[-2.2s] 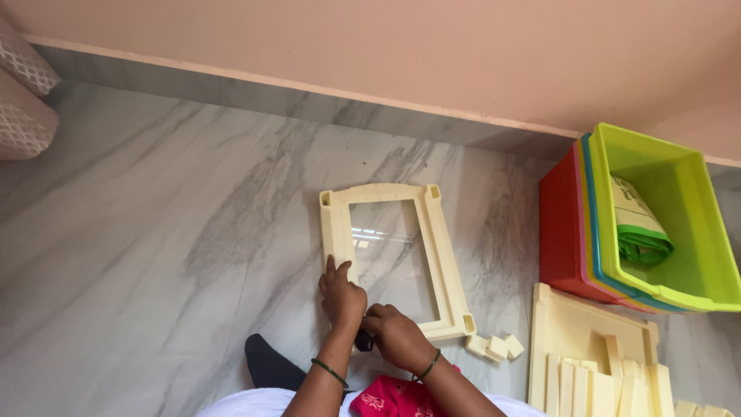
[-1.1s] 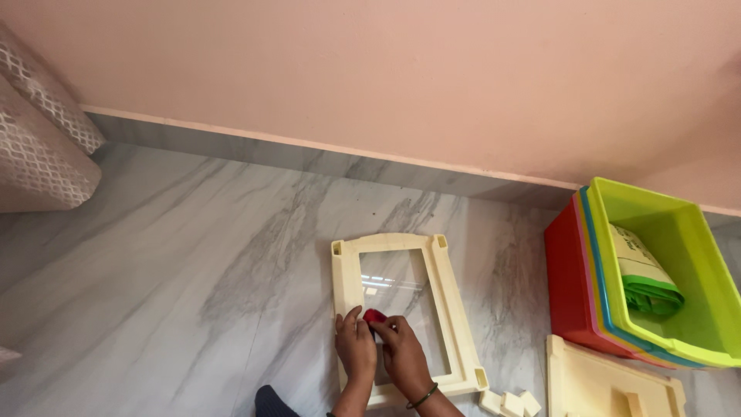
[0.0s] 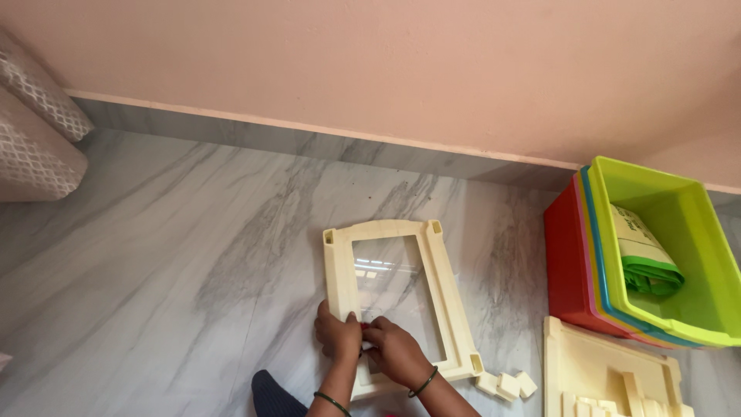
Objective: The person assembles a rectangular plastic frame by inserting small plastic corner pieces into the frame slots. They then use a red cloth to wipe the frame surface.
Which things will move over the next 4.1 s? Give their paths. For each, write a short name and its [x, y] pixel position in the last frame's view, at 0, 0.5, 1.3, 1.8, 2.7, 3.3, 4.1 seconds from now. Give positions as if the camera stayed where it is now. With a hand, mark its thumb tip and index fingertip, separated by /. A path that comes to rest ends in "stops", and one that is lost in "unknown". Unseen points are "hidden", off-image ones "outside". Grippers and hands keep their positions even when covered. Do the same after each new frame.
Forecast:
cream rectangular plastic frame: [397, 301] [384, 289] [376, 273] [386, 280] [404, 284] [412, 297] [412, 297]
red and black cloth: [365, 331] [372, 342] [372, 329] [381, 325] [398, 326] [377, 325] [357, 314]
left hand: [353, 317]/[327, 304] [351, 316]/[316, 319] [350, 318]/[315, 300] [356, 316]/[320, 308] [370, 324]/[374, 313] [357, 327]/[354, 313] [334, 296]/[327, 292]
right hand: [369, 354]/[359, 335] [381, 345]/[373, 339] [377, 340]/[376, 325] [390, 336]/[385, 325] [414, 339]/[411, 319] [381, 346]/[380, 327] [360, 349]/[344, 330]

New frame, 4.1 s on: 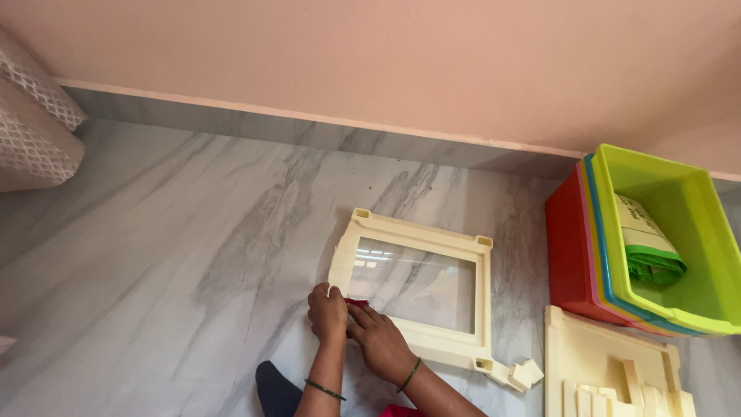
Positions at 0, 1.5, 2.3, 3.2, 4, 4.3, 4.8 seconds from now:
cream rectangular plastic frame: [411, 287] [410, 290] [423, 313] [448, 259] [414, 279] [414, 283] [417, 285]
red and black cloth: [357, 306] [353, 230] [453, 284] [574, 298] [406, 324] [397, 325] [402, 322]
left hand: [333, 288]/[326, 285] [382, 286]/[347, 270] [395, 341]/[367, 282] [428, 338]/[427, 294] [368, 286]/[381, 273] [363, 287]/[357, 273] [368, 289]/[357, 271]
right hand: [360, 340]/[344, 322] [364, 246]/[352, 233] [468, 297]/[453, 286] [583, 305]/[583, 288] [397, 347]/[412, 322] [395, 342]/[402, 327] [411, 330]/[405, 309]

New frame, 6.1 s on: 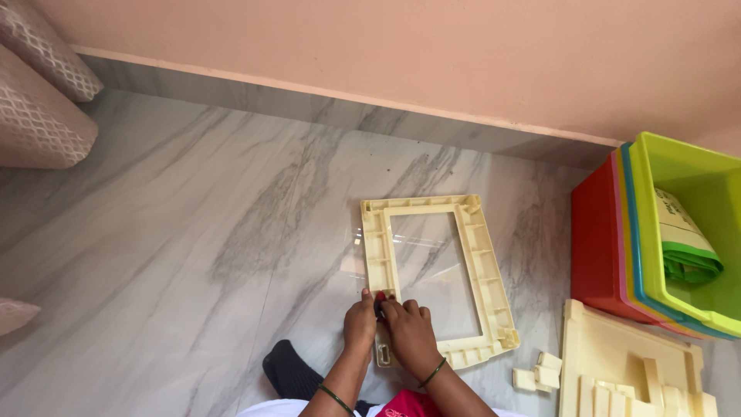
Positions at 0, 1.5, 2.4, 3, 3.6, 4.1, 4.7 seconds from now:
cream rectangular plastic frame: [435, 278] [431, 269] [433, 267] stops
red and black cloth: [381, 305] [377, 338] [390, 335] [398, 333] [399, 330] [441, 346] hidden
left hand: [364, 290]/[381, 309] [375, 287]/[379, 309] [370, 282]/[379, 309] [384, 337]/[391, 322] [385, 336]/[391, 311] [396, 352]/[408, 326] [401, 337]/[406, 330]
right hand: [388, 324]/[383, 303] [379, 348]/[379, 329] [377, 348]/[367, 331] [404, 354]/[401, 336] [402, 349]/[400, 342] [447, 352]/[443, 337] [425, 350]/[423, 348]

